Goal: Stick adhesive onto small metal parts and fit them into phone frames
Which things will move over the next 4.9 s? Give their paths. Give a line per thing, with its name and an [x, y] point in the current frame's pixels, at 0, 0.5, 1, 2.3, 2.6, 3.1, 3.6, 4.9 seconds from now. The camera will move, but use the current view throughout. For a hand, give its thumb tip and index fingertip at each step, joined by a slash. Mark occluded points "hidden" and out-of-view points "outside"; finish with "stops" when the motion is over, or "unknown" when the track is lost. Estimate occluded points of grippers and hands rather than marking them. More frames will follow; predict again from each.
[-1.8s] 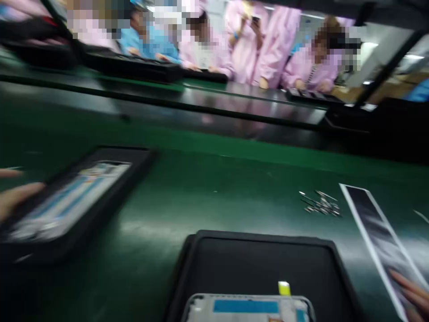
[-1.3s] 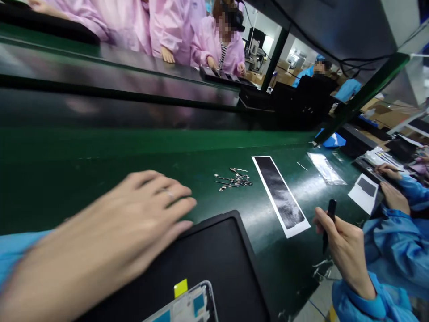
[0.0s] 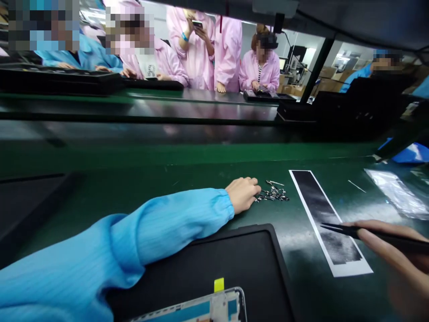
black tweezers: [353, 246] [329, 227] [312, 217] [323, 224] [327, 224] [323, 232] [334, 232] [332, 240]
small thin metal part: hidden hidden hidden [284, 220] [290, 217] [292, 219] [295, 220] [300, 227]
left hand: [255, 199]/[254, 197] [265, 198]/[263, 198] [267, 194]/[273, 201] [285, 212]/[284, 217] [271, 202]/[275, 205] [291, 219]/[297, 224] [290, 216]/[291, 228] [298, 223]/[301, 238]

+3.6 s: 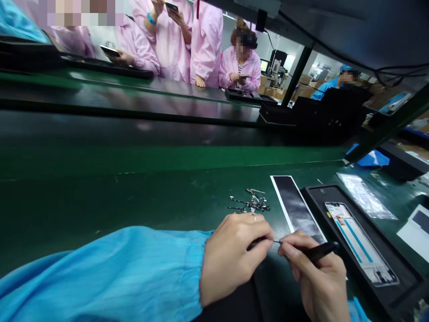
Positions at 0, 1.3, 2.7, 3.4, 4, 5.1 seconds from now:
black tweezers: [316, 253] [315, 263] [375, 288] [390, 293] [377, 290] [375, 287]
small thin metal part: [276, 241] [282, 250] hidden hidden [300, 264] [300, 266]
left hand: [272, 237]/[272, 252] [280, 246]/[283, 263] [306, 318]/[314, 296] [308, 292]/[313, 299] [299, 272]/[311, 271] [295, 274]/[309, 274]
right hand: [285, 246]/[281, 244] [286, 250]/[281, 260] [348, 275]/[344, 273] [367, 279]/[362, 278] [339, 271]/[345, 272] [336, 267]/[343, 271]

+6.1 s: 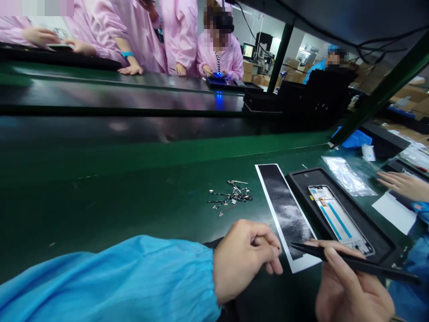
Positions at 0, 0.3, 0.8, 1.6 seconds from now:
black tweezers: [355, 263] [326, 249] [233, 284] [181, 317]
small thin metal part: [275, 249] [270, 225] [166, 287] [103, 313]
left hand: [283, 250]/[284, 257] [276, 231]/[279, 240] [150, 260]/[142, 279] unknown
right hand: [325, 245]/[327, 247] [299, 248]/[297, 236] [183, 300]/[195, 292] outside

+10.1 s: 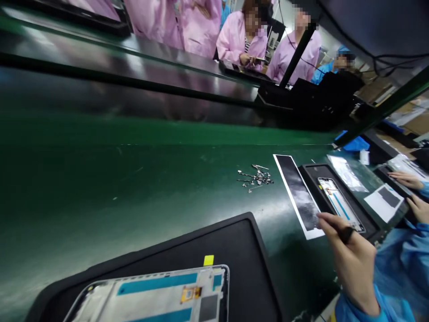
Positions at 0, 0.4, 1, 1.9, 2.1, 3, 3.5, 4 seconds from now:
black tweezers: [343, 233] [274, 189] [280, 190] [318, 207] [319, 220] [352, 255] [376, 261] [352, 239]
small thin metal part: hidden hidden hidden [288, 197] [287, 199] [311, 246] [308, 240] hidden
right hand: [321, 223]/[318, 217] [267, 190]/[266, 194] [275, 190]/[268, 187] [289, 203]/[282, 213] [290, 214]/[285, 226] [321, 245]/[312, 257] [353, 253]/[344, 250] [336, 235]/[330, 234]

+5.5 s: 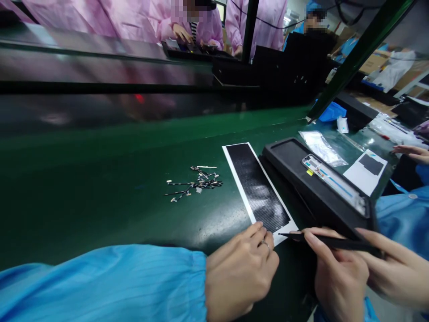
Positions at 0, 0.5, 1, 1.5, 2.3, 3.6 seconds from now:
black tweezers: [330, 241] [335, 261] [330, 261] [329, 260] [331, 271] hidden
left hand: [260, 267]/[271, 255] [260, 254]/[271, 254] [259, 257]/[273, 254] [261, 257]/[275, 256] [266, 252]/[270, 257] unknown
right hand: [305, 237]/[305, 233] [308, 250]/[309, 248] [299, 253]/[300, 248] [298, 255]/[299, 250] [296, 259]/[294, 255] unknown

